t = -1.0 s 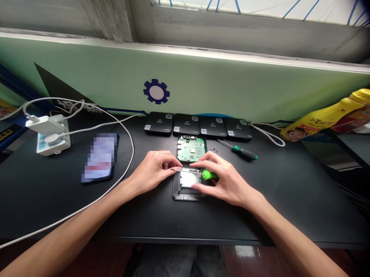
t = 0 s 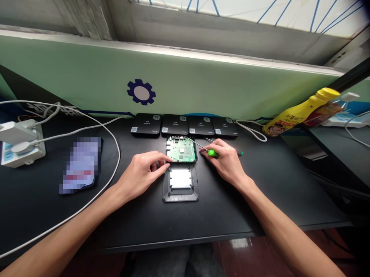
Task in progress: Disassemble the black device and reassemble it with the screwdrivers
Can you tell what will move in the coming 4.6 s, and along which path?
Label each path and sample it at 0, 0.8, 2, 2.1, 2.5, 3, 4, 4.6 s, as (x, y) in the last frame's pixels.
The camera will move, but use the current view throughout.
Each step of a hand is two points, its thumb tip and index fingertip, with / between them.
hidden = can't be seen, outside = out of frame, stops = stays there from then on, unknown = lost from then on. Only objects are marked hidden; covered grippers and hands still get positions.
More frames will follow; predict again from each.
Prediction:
bright green and black screwdriver: (211, 153) (210, 154) (206, 162) (207, 162) (208, 162) (210, 160) (197, 173) (189, 163)
left hand: (169, 165)/(172, 164) (169, 164)/(171, 163) (165, 164)/(164, 165) (164, 164)/(164, 165) (173, 178)/(168, 173) (179, 198)/(169, 198) (178, 176)/(182, 176) (173, 171)/(173, 173)
right hand: (205, 153)/(201, 152) (207, 153)/(204, 153) (198, 161)/(196, 160) (198, 161)/(196, 160) (199, 161)/(197, 159) (200, 160)/(199, 157) (181, 175)/(179, 173) (176, 169)/(177, 167)

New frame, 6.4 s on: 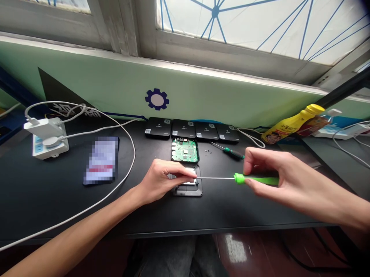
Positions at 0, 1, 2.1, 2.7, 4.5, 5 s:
bright green and black screwdriver: (239, 178) (216, 171) (222, 162) (213, 160) (209, 162) (209, 162)
left hand: (194, 182)/(198, 177) (195, 181)/(203, 160) (197, 176)/(202, 167) (201, 174)/(197, 175) (188, 186)/(185, 173) (188, 187)/(185, 173)
right hand: (243, 183)/(253, 180) (223, 181)/(218, 168) (217, 165)/(219, 161) (212, 158)/(215, 153) (216, 158)/(218, 162) (216, 156)/(220, 160)

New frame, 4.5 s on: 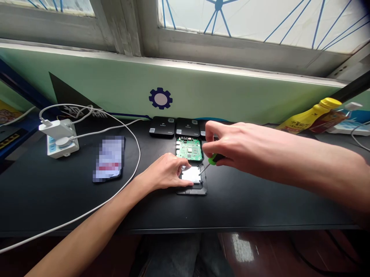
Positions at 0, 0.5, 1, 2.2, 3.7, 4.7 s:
right hand: (221, 156)/(223, 160) (220, 154)/(224, 158) (219, 155)/(225, 162) (218, 155)/(219, 159) (218, 158)/(229, 166) (216, 157)/(219, 164)

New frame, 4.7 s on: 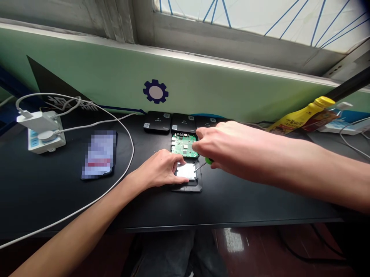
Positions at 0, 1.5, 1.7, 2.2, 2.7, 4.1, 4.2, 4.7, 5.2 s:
bright green and black screwdriver: (208, 161) (216, 151) (231, 113) (220, 142) (215, 144) (209, 155) (206, 153) (207, 147) (218, 155)
tiny black screw: hidden hidden hidden hidden hidden (196, 157) (191, 154) (186, 153) (175, 139)
left hand: (187, 181)/(183, 169) (187, 181)/(184, 168) (187, 182)/(184, 168) (185, 182)/(185, 168) (186, 182)/(185, 168) (189, 156)/(188, 158) (191, 155)/(192, 155) (187, 153)/(187, 160) (181, 140)/(178, 150)
right hand: (212, 153)/(215, 160) (220, 149)/(227, 146) (228, 125)/(246, 122) (217, 144)/(215, 147) (211, 145)/(210, 146) (198, 157)/(198, 158) (195, 155)/(195, 156) (187, 157)/(188, 154) (221, 162)/(223, 155)

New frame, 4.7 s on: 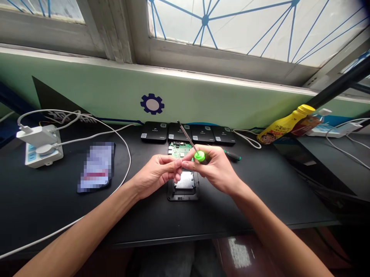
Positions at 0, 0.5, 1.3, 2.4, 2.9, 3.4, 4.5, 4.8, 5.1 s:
bright green and black screwdriver: (200, 156) (211, 163) (220, 171) (217, 170) (214, 171) (188, 155) (181, 154) stops
tiny black screw: (182, 162) (171, 148) (184, 167) (181, 168) (183, 170) (179, 172) stops
left hand: (183, 162)/(183, 168) (177, 150)/(174, 159) (183, 168)/(183, 169) (181, 169)/(180, 170) (182, 171)/(182, 174) (181, 174)/(177, 173) (179, 172)/(178, 175) stops
right hand: (182, 166)/(183, 163) (214, 169)/(217, 162) (223, 177)/(223, 170) (221, 176)/(220, 169) (220, 177)/(217, 163) (191, 153)/(190, 148) (180, 154)/(181, 151) (177, 153)/(178, 150) (176, 153)/(178, 148)

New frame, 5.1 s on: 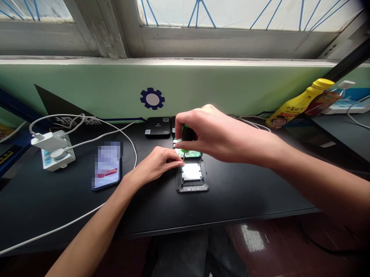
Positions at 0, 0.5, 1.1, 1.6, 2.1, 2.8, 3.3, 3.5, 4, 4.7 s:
bright green and black screwdriver: (184, 146) (185, 145) (189, 144) (194, 140) (192, 139) (191, 140) (187, 150) (186, 149) stops
tiny black screw: (184, 163) (184, 163) (183, 162) (183, 155) (181, 155) (181, 158) (182, 164) stops
left hand: (186, 164)/(185, 168) (185, 163)/(185, 166) (184, 165)/(184, 166) (183, 157)/(186, 156) (186, 159)/(182, 158) (185, 161)/(184, 161) (185, 168)/(184, 168) (186, 167)/(185, 168) (184, 163)/(183, 167) (184, 167)/(183, 169)
right hand: (180, 145)/(183, 140) (180, 145)/(184, 144) (184, 141)/(188, 139) (192, 133)/(195, 133) (191, 132)/(195, 131) (190, 134)/(192, 132) (188, 147)/(191, 149) (188, 146)/(190, 149) (185, 145)/(186, 147) (179, 146)/(180, 148)

